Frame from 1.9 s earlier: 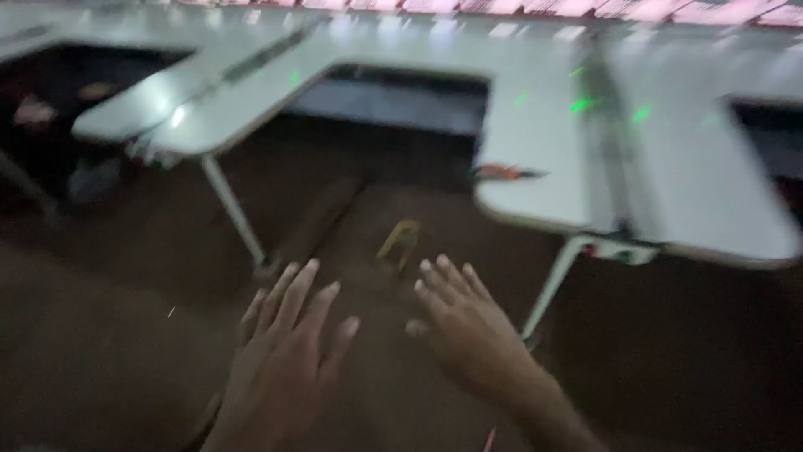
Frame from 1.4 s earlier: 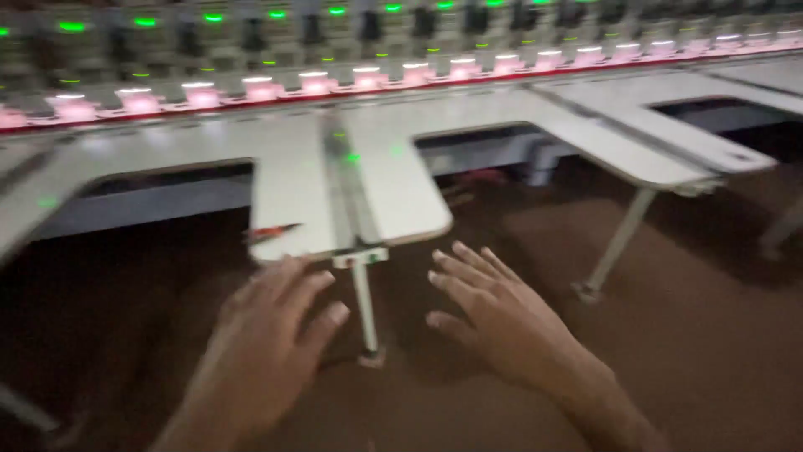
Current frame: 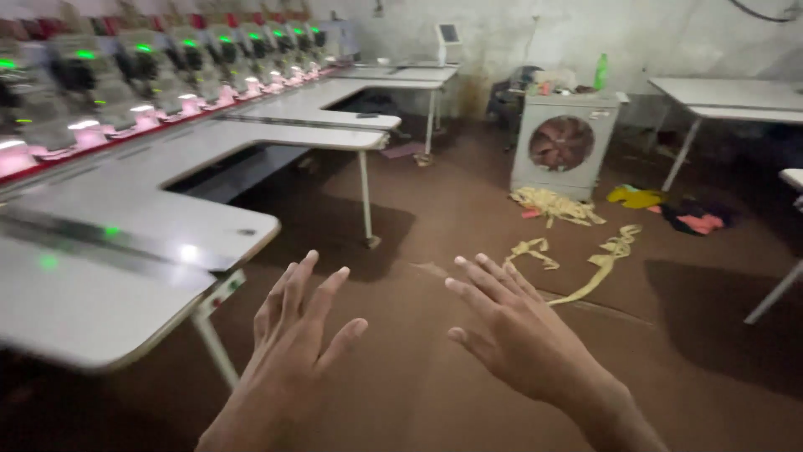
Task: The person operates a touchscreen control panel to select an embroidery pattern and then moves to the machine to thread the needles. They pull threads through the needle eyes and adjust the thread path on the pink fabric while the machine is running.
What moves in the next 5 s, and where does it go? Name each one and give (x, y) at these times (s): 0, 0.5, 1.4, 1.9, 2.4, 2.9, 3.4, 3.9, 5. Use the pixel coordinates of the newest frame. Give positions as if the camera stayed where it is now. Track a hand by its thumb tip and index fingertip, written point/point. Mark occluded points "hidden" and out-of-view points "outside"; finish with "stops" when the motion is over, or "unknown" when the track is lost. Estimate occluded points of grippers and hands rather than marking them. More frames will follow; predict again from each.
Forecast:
left hand: (361, 325)/(346, 273) (449, 170)/(442, 149) (458, 84)/(454, 74) (467, 67)/(463, 60) (469, 51)/(466, 46) (473, 45)/(471, 41) (472, 39)/(470, 34) (471, 36)/(469, 33) (463, 31)/(459, 28)
right hand: (452, 338)/(447, 281) (494, 172)/(491, 153) (481, 87)/(481, 77) (486, 69)/(486, 60) (481, 56)/(481, 48) (486, 48)/(486, 42) (484, 42)/(484, 35) (479, 38)/(478, 33) (468, 33)/(466, 29)

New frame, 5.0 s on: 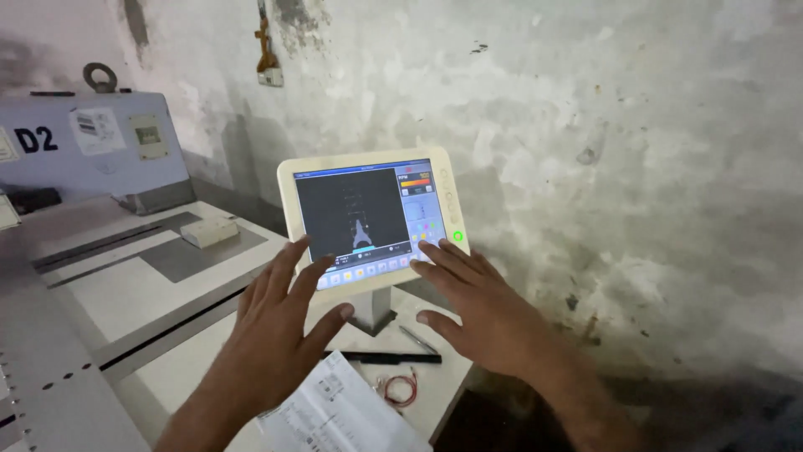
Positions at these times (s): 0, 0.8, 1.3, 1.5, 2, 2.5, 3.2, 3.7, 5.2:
left hand: (346, 309)/(329, 259) (391, 251)/(366, 224) (387, 248)/(361, 221) (388, 247)/(361, 220) (394, 254)/(368, 229) (407, 290)/(378, 263) (388, 324)/(359, 299) (360, 320)/(337, 303) (337, 305)/(312, 295)
right hand: (423, 317)/(415, 263) (446, 257)/(430, 226) (440, 256)/(426, 229) (440, 253)/(426, 226) (442, 264)/(428, 237) (450, 300)/(433, 276) (445, 306)/(430, 287) (437, 302)/(424, 285) (360, 252)/(356, 239)

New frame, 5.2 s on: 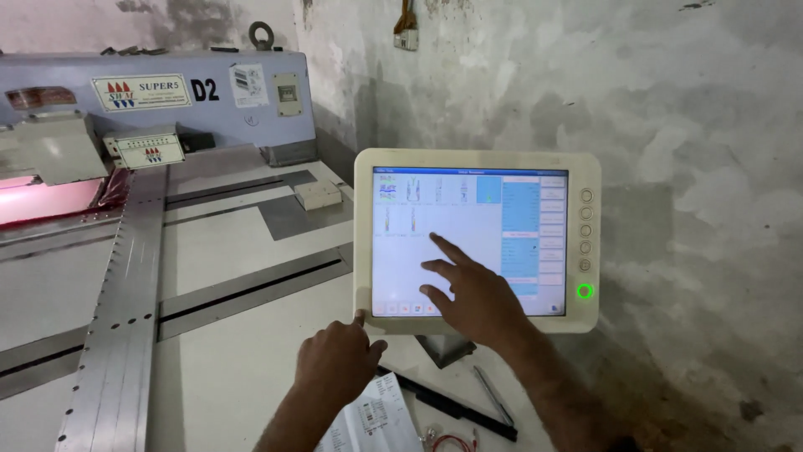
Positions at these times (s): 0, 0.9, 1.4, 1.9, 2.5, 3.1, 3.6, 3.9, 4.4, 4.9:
left hand: (382, 344)/(361, 318) (381, 338)/(361, 337) (378, 335)/(361, 327) (385, 345)/(362, 322) (400, 385)/(384, 389) (383, 381)/(368, 385) (395, 371)/(376, 387) (396, 371)/(369, 391) (398, 383)/(377, 396) (394, 377)/(375, 393)
right hand: (422, 291)/(424, 268) (397, 302)/(396, 281) (457, 320)/(455, 302) (539, 359)/(538, 358) (526, 390)/(523, 386) (482, 360)/(492, 370) (497, 363)/(495, 365) (492, 375)/(493, 381) (479, 396)/(483, 396) (476, 402)/(482, 400)

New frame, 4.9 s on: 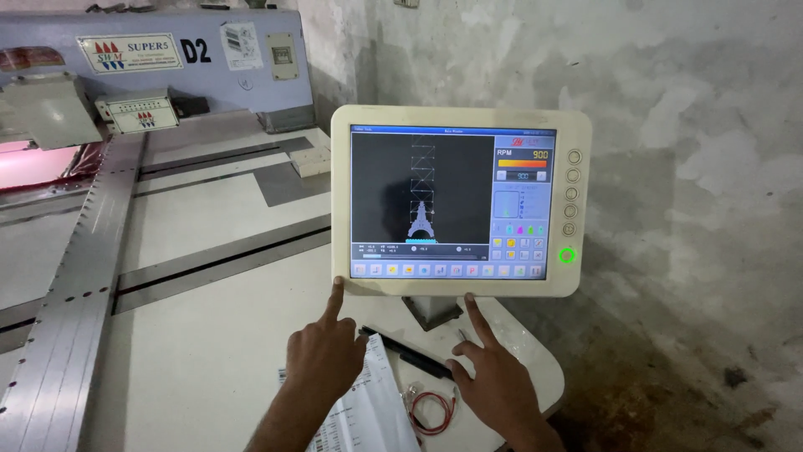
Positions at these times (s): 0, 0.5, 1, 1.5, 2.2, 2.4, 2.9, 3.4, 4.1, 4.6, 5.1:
left hand: (367, 339)/(348, 353) (361, 340)/(344, 359) (355, 335)/(343, 354) (350, 329)/(343, 332) (365, 329)/(346, 347) (366, 330)/(352, 345) (365, 332)/(349, 348) (354, 333)/(351, 345) (358, 326)/(347, 337) (359, 329)/(347, 341) (352, 332)/(350, 339)
right hand: (446, 364)/(455, 362) (487, 320)/(494, 286) (471, 325)/(479, 282) (468, 310)/(486, 272) (468, 304)/(488, 273) (455, 315)/(469, 285) (449, 317)/(458, 287) (364, 317)/(351, 271) (363, 320)/(356, 277) (363, 330)/(357, 280) (365, 333)/(356, 279)

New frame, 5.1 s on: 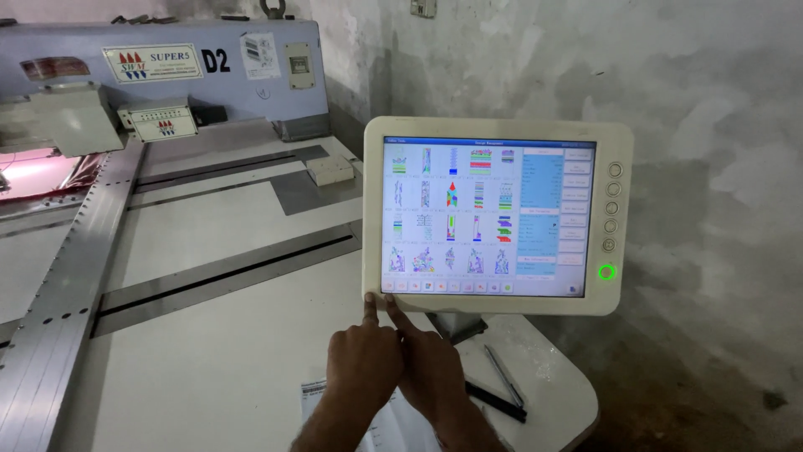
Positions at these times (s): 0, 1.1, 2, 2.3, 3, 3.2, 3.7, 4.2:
left hand: (385, 349)/(382, 357) (381, 345)/(378, 350) (391, 341)/(376, 348) (389, 343)/(376, 349) (367, 371)/(355, 379) (337, 415)/(332, 419) outside/(331, 449) outside/(315, 439)
right hand: (399, 351)/(389, 295) (391, 337)/(388, 282) (392, 344)/(383, 289) (392, 346)/(387, 286) (387, 384)/(385, 359) (374, 419)/(375, 390) outside/(389, 449) outside/(410, 423)

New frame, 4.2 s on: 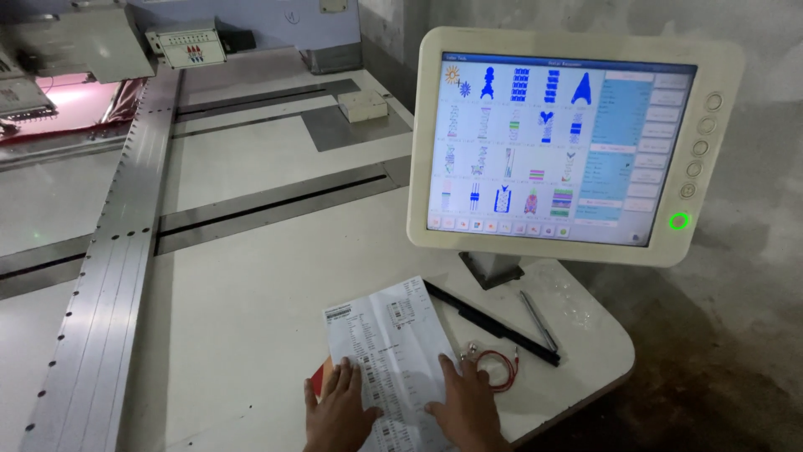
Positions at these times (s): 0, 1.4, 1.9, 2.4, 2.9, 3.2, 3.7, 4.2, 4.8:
stack of printed white paper sheets: (395, 367) (394, 374) (404, 374) (394, 376) (393, 375) (382, 367) (369, 373) (382, 378) (353, 378)
left hand: (379, 410)/(354, 363) (380, 405)/(355, 360) (372, 376)/(356, 385) (354, 373)/(344, 379) (352, 373)/(348, 375) (322, 367)/(315, 391) (291, 374)/(281, 405) (319, 364)/(306, 409) (270, 388)/(268, 394)
right hand: (427, 403)/(445, 357) (448, 369)/(447, 347) (373, 412)/(380, 387) (435, 401)/(456, 359) (456, 383)/(463, 350) (462, 369)/(467, 361) (468, 359)/(466, 369) (372, 395)/(368, 400) (396, 444)/(392, 400)

